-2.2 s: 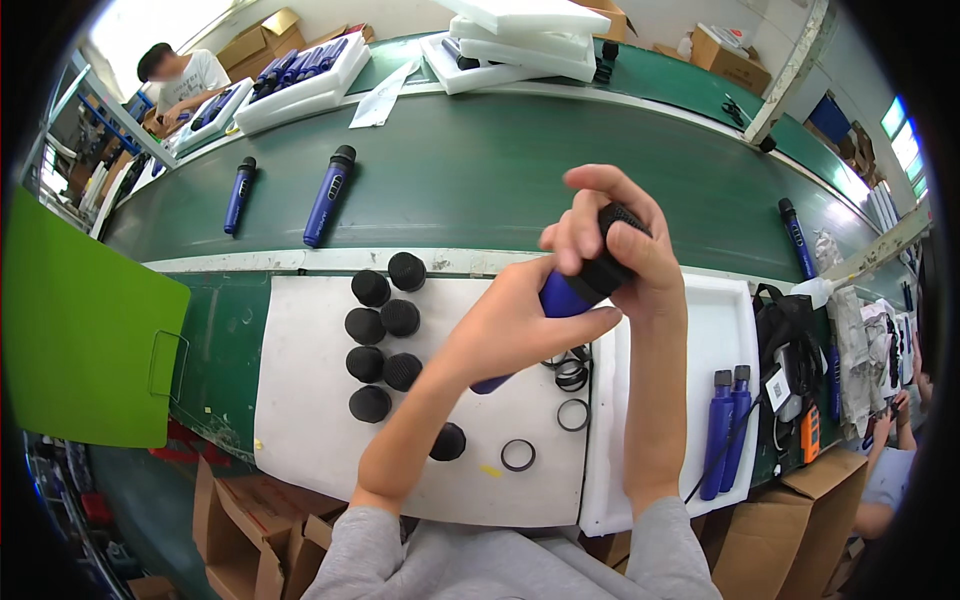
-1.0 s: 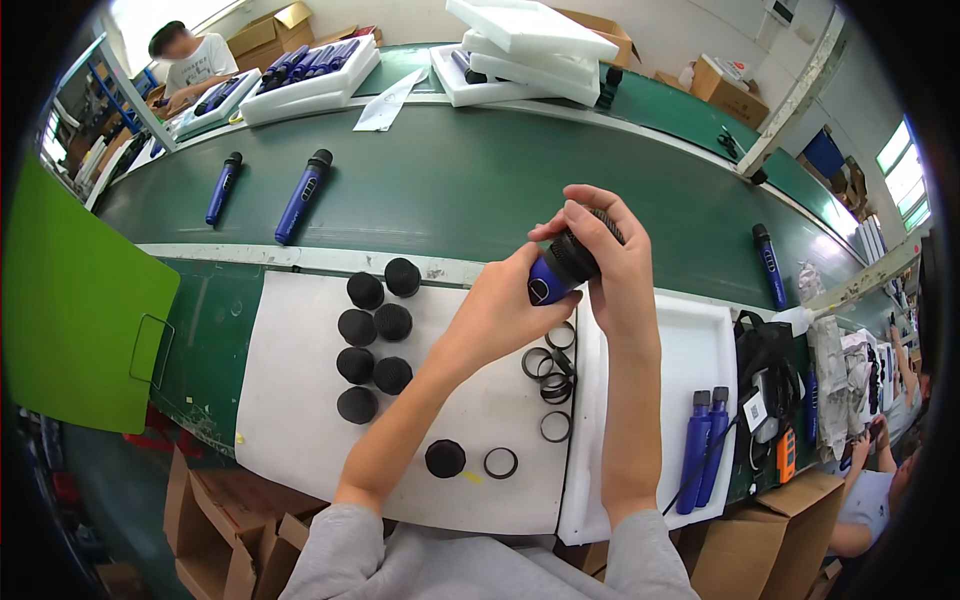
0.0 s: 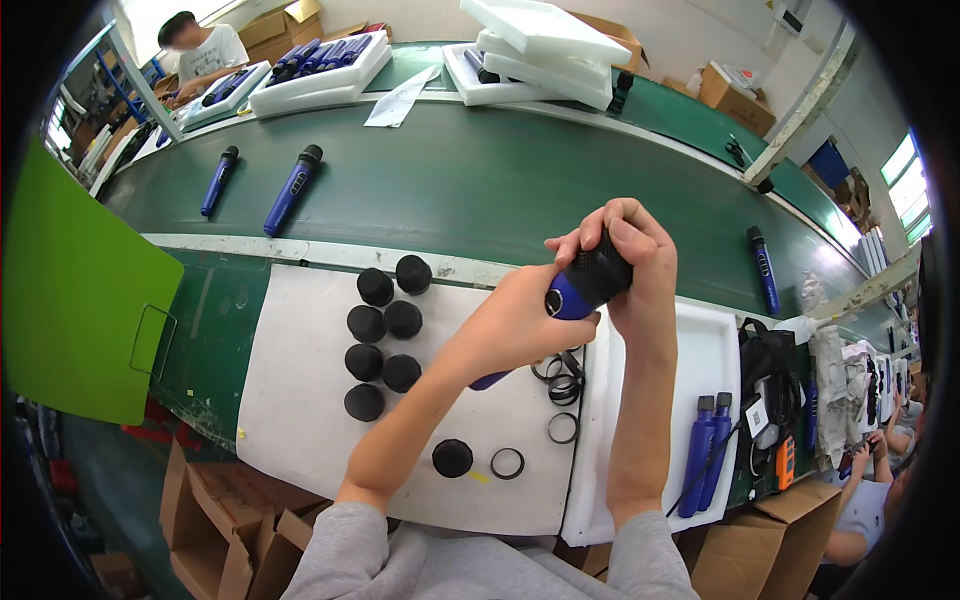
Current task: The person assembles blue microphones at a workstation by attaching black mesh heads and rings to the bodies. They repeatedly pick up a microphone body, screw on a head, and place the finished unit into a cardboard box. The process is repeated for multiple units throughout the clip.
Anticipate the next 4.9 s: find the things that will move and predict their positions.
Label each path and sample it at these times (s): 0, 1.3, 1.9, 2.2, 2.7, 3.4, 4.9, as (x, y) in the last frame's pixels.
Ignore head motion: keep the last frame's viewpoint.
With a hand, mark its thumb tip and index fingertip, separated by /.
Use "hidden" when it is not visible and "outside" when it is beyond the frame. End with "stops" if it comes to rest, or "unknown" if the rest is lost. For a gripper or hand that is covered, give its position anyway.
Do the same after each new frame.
blue microphone with black mesh head: (561, 303) (558, 286) (523, 290) (532, 286) (552, 282) (548, 285) (555, 289)
left hand: (589, 325)/(574, 304) (565, 306)/(551, 266) (552, 303)/(533, 258) (587, 295)/(553, 241) (600, 297)/(566, 255) (598, 295)/(566, 254) (603, 308)/(574, 258)
right hand: (614, 219)/(604, 221) (596, 214)/(585, 219) (592, 209)/(571, 218) (601, 211)/(577, 212) (614, 252)/(612, 211) (614, 244)/(620, 219) (650, 273)/(647, 225)

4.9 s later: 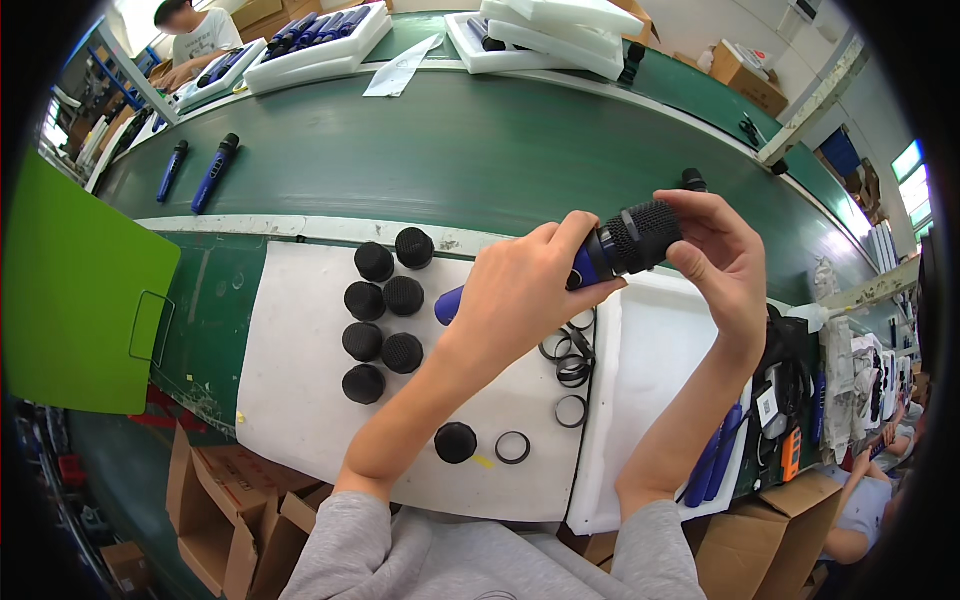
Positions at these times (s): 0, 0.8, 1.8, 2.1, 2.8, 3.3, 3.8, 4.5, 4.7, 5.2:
blue microphone with black mesh head: (562, 264) (550, 261) (556, 270) (543, 268) (562, 260) (564, 246) (590, 279) (613, 253) (612, 315) (619, 258)
left hand: (614, 285)/(583, 230) (600, 281)/(572, 223) (602, 294)/(579, 241) (593, 288)/(568, 241) (605, 284)/(574, 259) (607, 269)/(573, 241) (602, 311)/(594, 303) (613, 306)/(603, 271) (602, 369)/(601, 344) (610, 306)/(596, 274)
right hand: (667, 249)/(664, 196) (643, 243)/(644, 204) (651, 266)/(646, 207) (635, 244)/(632, 216) (636, 255)/(617, 175) (632, 225)/(595, 169) (669, 242)/(623, 141) (656, 184)/(664, 166) (683, 236)/(673, 205) (671, 182)/(670, 140)

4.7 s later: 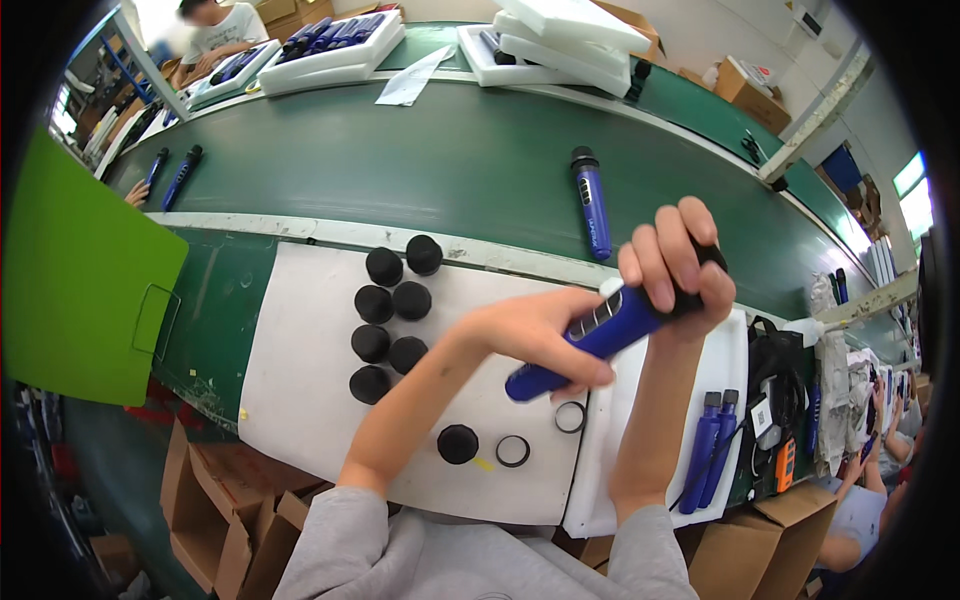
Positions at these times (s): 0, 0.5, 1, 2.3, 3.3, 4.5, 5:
blue microphone with black mesh head: (615, 322) (620, 271) (627, 288) (644, 195) (558, 192) (515, 190) (515, 190)
blue microphone body: (722, 449) (722, 449) (722, 449) (722, 449) (722, 449) (795, 456) (823, 505)
left hand: (605, 374)/(604, 350) (612, 315)/(600, 285) (628, 334)/(621, 305) (597, 250)/(577, 237) (595, 266)/(573, 245) (559, 304)/(526, 277) (590, 416)/(528, 393)
right hand: (681, 250)/(673, 223) (671, 200)/(672, 160) (684, 215)/(672, 149) (636, 191)/(647, 192) (747, 415)/(764, 413) (819, 488)/(826, 482) (856, 529)/(868, 476)

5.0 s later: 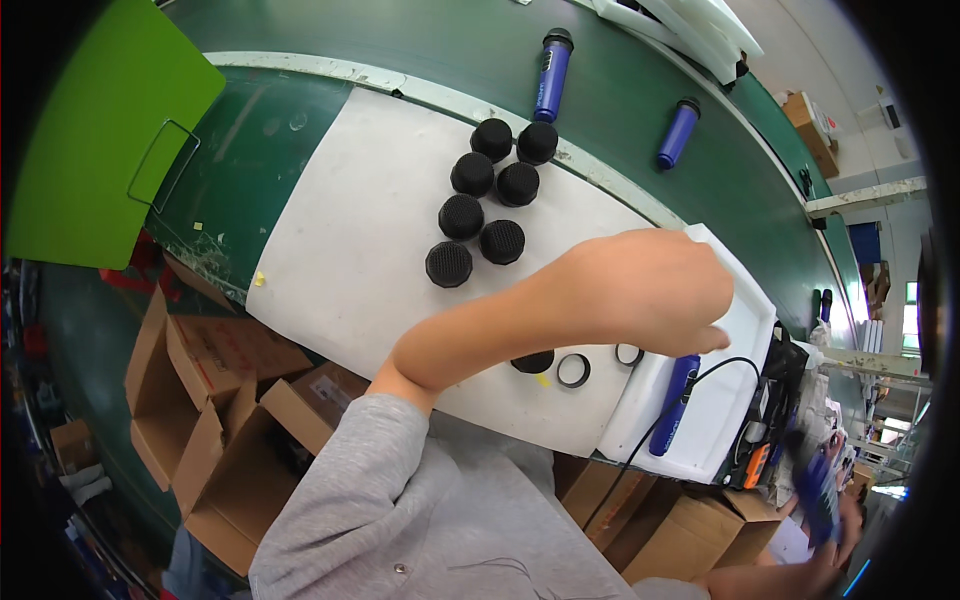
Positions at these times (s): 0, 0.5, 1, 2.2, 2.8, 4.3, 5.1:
blue microphone body: (818, 492) (781, 147) (492, 41) (700, 142) (701, 154) (719, 230) (756, 256)
black mesh microphone head: (518, 183) (518, 183) (509, 181) (650, 254) hidden (804, 283) (811, 301)
black plastic ring: hidden hidden (732, 270) hidden (671, 258) (862, 270) (810, 264)
left hand: (716, 350)/(659, 314) (798, 221)/(759, 160) outside (739, 190)/(698, 148) (731, 205)/(697, 165) (715, 275)/(702, 215) (765, 300)/(750, 237)
right hand: (828, 527)/(841, 489) (662, 293)/(677, 245) (504, 209)/(507, 164) (644, 274)/(651, 248) (649, 266)/(651, 247) (781, 250)/(806, 244) (792, 283)/(809, 242)

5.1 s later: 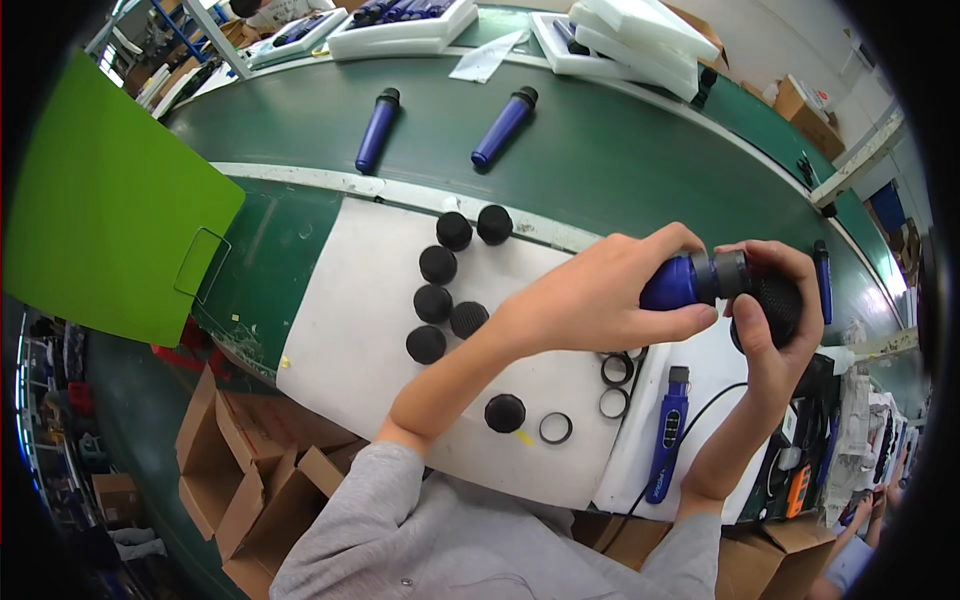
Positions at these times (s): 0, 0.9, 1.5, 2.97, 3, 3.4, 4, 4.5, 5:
blue microphone body: (660, 286) (680, 298) (649, 290) (603, 275) (603, 275) (601, 277) (596, 277) (601, 276) (608, 273)
black mesh microphone head: (770, 310) (768, 270) (732, 264) (711, 256) (710, 256) (708, 260) stops
black plastic ring: (702, 277) (725, 285) (687, 274) (672, 265) stops
left hand: (706, 327)/(690, 263) (708, 332)/(702, 258) (705, 315)/(685, 253) (684, 300)/(660, 247) (682, 299)/(658, 247) (680, 297)/(657, 247) (672, 300)/(654, 252) (674, 303)/(656, 251) (678, 306)/(659, 253)
right hand: (738, 298)/(755, 244) (790, 275)/(779, 209) (726, 284)/(738, 224) (697, 281)/(715, 230) (696, 279)/(713, 232) (702, 280)/(716, 241) (705, 273)/(715, 256) (712, 287)/(719, 240) (710, 282)/(717, 244)

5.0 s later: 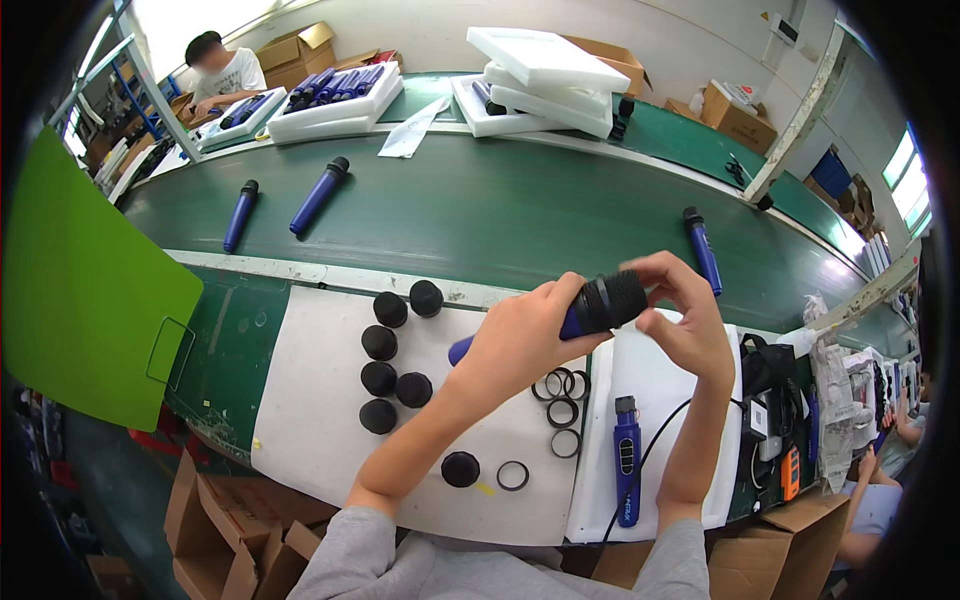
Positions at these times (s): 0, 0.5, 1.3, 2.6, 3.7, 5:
blue microphone body: (528, 328) (516, 324) (510, 325) (589, 348) (587, 334) (562, 367)
black mesh microphone head: (618, 298) (603, 289) (597, 294) (637, 311) (627, 302) (630, 323)
black plastic ring: (583, 312) (572, 303) (567, 307) (608, 331) (599, 319) (600, 347)
left hand: (603, 344)/(576, 298) (594, 333)/(564, 293) (589, 336)/(560, 295) (607, 368)/(604, 339) (610, 354)/(603, 303) (594, 397)/(596, 373)
right hand: (625, 317)/(630, 278) (599, 309)/(611, 270) (599, 298)/(605, 281) (619, 278)/(625, 264) (613, 269)/(617, 255) (601, 307)/(601, 251)

